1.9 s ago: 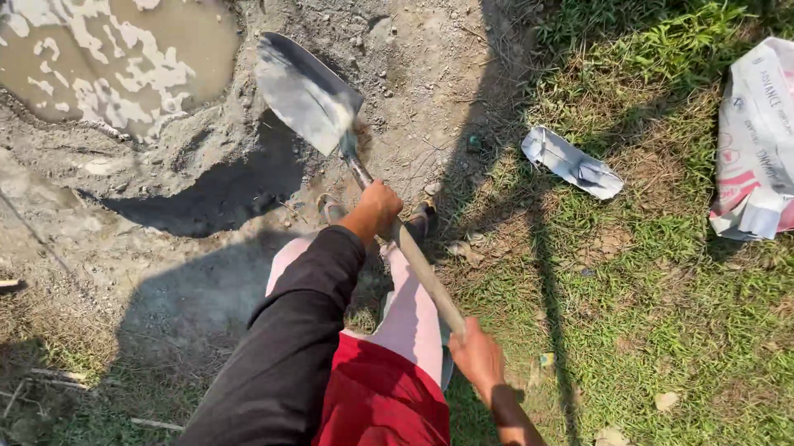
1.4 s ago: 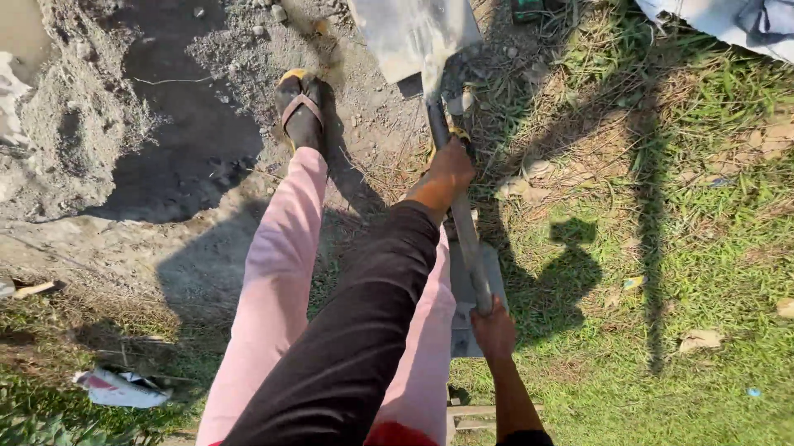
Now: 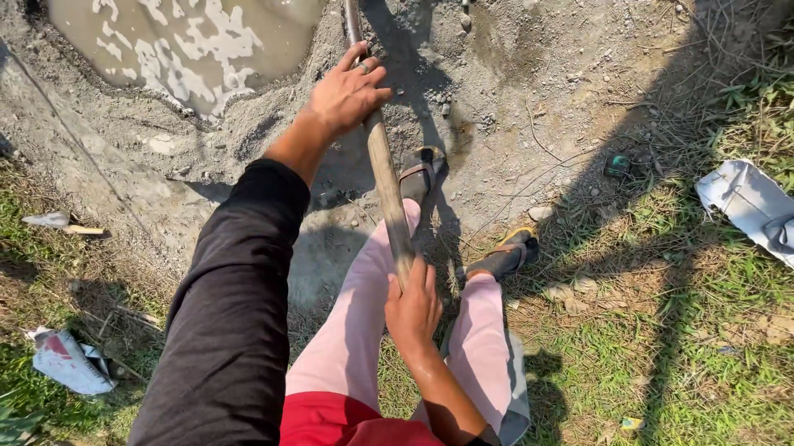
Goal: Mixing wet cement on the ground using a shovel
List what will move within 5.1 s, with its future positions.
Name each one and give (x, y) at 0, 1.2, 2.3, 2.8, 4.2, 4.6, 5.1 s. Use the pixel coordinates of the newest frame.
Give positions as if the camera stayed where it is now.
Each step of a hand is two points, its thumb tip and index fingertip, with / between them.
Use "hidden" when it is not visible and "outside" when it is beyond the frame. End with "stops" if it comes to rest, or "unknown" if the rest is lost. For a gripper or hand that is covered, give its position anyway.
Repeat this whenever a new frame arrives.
metal shovel with wooden handle: (365, 74) (477, 174) (362, 101) (575, 172) outside (507, 61) (554, 174)
left hand: (367, 105)/(381, 101) (481, 194)/(477, 196) (383, 130)/(389, 132) (585, 198)/(572, 205) outside (522, 120)/(523, 111) (552, 196)/(554, 201)
right hand: (392, 279)/(416, 252) (475, 320)/(478, 320) (415, 300)/(442, 287) (584, 341)/(585, 351) (386, 92)/(409, 48) (559, 271)/(568, 268) (545, 325)/(547, 329)

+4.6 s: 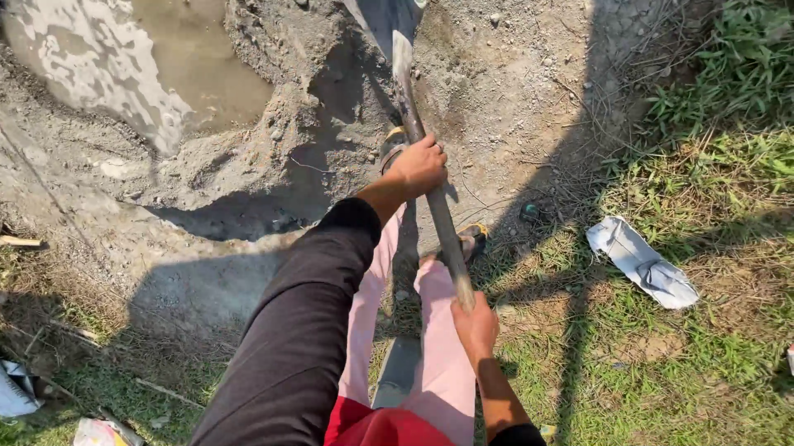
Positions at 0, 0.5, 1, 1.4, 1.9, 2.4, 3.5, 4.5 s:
metal shovel with wooden handle: (418, 136) (470, 215) (414, 159) (361, 160) (369, 172) (461, 241) (317, 210) (500, 162)
left hand: (430, 182)/(432, 175) (469, 234)/(470, 238) (426, 183)/(424, 186) (381, 190)/(378, 192) (396, 204)/(392, 202) (459, 263)/(461, 266) (336, 242)/(340, 243) (505, 190)/(502, 191)
right hand: (452, 305)/(461, 302) (456, 344)/(458, 347) (417, 314)/(414, 315) (386, 325)/(388, 327) (416, 325)/(430, 322) (440, 366)/(443, 373) (346, 379)/(361, 375) (477, 296)/(476, 306)

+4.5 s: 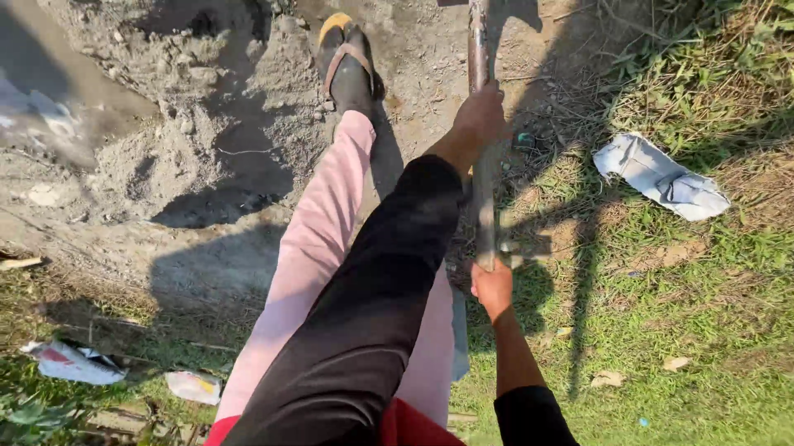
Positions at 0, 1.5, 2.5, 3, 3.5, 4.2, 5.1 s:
metal shovel with wooden handle: (479, 87) (69, 41) outside outside outside outside outside
left hand: (491, 122)/(488, 123) (137, 76)/(146, 81) outside outside outside outside outside
right hand: (474, 259)/(476, 269) (308, 251)/(329, 228) (639, 195)/(683, 213) unknown

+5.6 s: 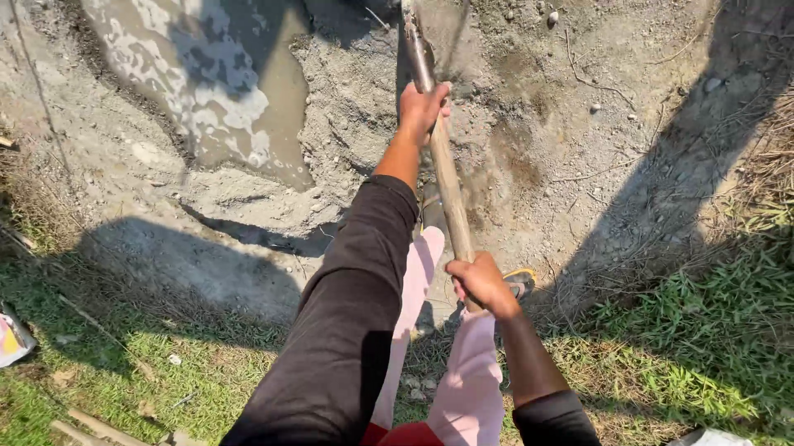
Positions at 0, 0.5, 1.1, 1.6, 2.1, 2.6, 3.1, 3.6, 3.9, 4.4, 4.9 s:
metal shovel with wooden handle: (424, 81) (365, 132) (519, 336) (470, 252) (444, 252) (411, 231) (536, 278) (480, 195) (466, 192) (345, 84) (585, 146)
left hand: (448, 83)/(436, 87) (384, 135)/(375, 142) (533, 350)/(522, 341) (482, 267)/(475, 258) (455, 267)/(442, 253) (438, 235)/(427, 240) (549, 293)/(536, 284) (498, 209)/(485, 206) (487, 210)/(472, 207) (360, 68)/(367, 99) (618, 158)/(614, 165)
right hand: (449, 269)/(455, 280) (408, 282)/(429, 288) outside (450, 373)/(452, 376) (432, 388)/(434, 393) (428, 364)/(445, 367) (524, 388)/(509, 410) (477, 314)/(470, 344) (477, 329)/(464, 362) (402, 258)/(433, 271) (635, 298)/(635, 318)

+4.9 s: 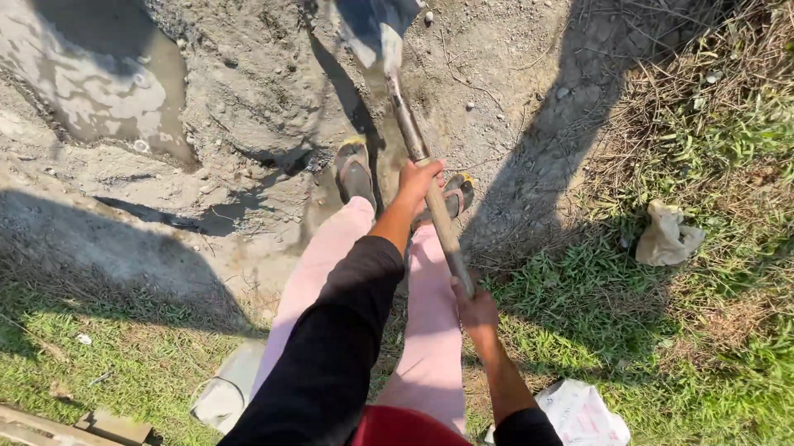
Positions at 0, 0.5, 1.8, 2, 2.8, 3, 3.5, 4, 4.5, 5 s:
metal shovel with wooden handle: (418, 151) (435, 140) outside outside (475, 16) outside outside (230, 103) (351, 19) (557, 87)
left hand: (444, 163)/(440, 169) (458, 152)/(448, 155) outside outside (499, 7)/(485, 25) outside outside (257, 82)/(265, 86) outside (586, 84)/(570, 102)
right hand: (448, 281)/(456, 297) (444, 253)/(451, 281) (305, 66)/(340, 59) (475, 89)/(502, 86) (525, 150)/(541, 163) (473, 100)/(488, 106) (540, 71)/(570, 73) (355, 98)/(384, 84) (529, 92)/(549, 71) (618, 218)/(626, 223)

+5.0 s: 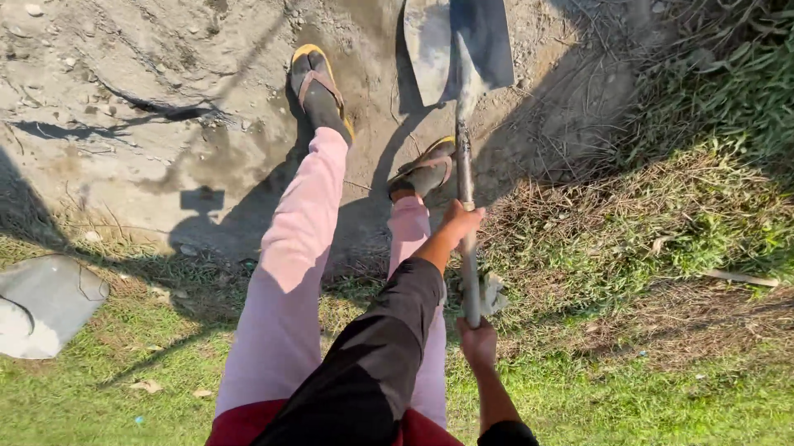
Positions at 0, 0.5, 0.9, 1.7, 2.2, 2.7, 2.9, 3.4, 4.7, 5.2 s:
metal shovel with wooden handle: (465, 196) (361, 85) (290, 44) (414, 61) (445, 7) outside outside outside outside outside
left hand: (484, 209)/(469, 210) (381, 106)/(376, 106) (313, 71)/(306, 79) (453, 108)/(428, 90) (468, 59)/(448, 38) outside outside outside outside outside
right hand: (456, 321)/(459, 324) (361, 250)/(371, 247) (328, 256)/(339, 252) (444, 272)/(450, 259) (428, 199)/(442, 202) (394, 76)/(401, 77) (362, 31)/(376, 23) outside (405, 171)/(415, 171) (351, 149)/(368, 157)

